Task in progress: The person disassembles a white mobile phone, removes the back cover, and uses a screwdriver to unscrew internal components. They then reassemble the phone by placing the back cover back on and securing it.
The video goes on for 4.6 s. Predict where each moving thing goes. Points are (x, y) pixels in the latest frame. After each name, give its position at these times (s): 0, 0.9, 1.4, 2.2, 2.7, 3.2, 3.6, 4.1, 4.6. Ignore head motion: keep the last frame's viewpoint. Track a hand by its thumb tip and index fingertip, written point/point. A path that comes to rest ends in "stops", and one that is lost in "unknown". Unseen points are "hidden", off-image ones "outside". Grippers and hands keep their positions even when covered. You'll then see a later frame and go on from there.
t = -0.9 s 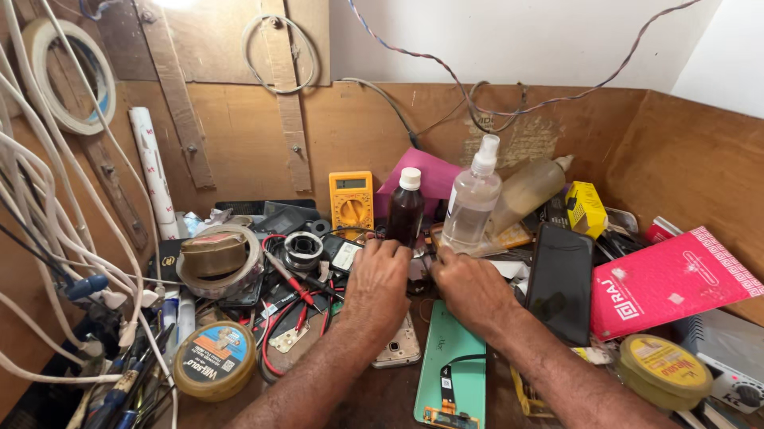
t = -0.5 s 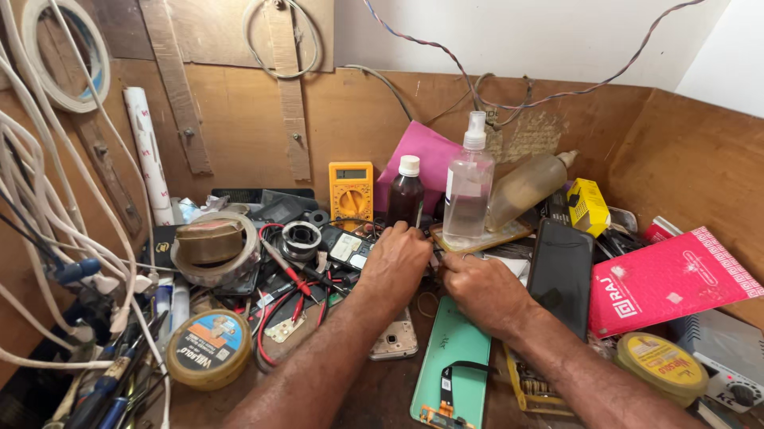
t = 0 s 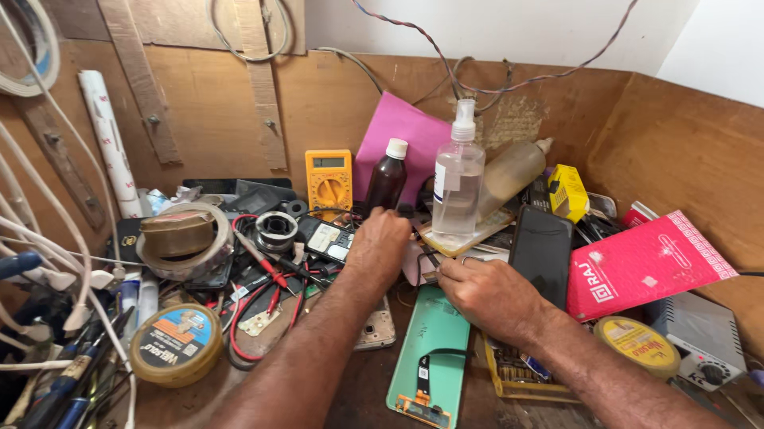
green-backed phone display: (431, 354) (431, 354) (431, 354) (444, 368) (445, 339) (423, 337) (417, 310) (439, 291) (428, 346)
grey display panel with flex cable: (423, 263) (431, 265) (462, 271) (562, 292) (575, 297) (468, 342) (455, 316) (462, 285) (457, 339)
left hand: (395, 237)/(400, 234) (428, 242)/(425, 233) (416, 241)/(412, 233) (461, 415)/(405, 329) (438, 330)/(411, 317) (426, 320)/(441, 308) (443, 316)/(437, 296) (455, 301)/(431, 269) (378, 372)/(352, 373)
right hand: (455, 295)/(451, 288) (458, 298)/(456, 291) (508, 300)/(502, 278) (644, 332)/(644, 312) (654, 339)/(659, 320) outside/(512, 410) (522, 423)/(509, 394) (525, 400)/(525, 379) (513, 396)/(513, 377)

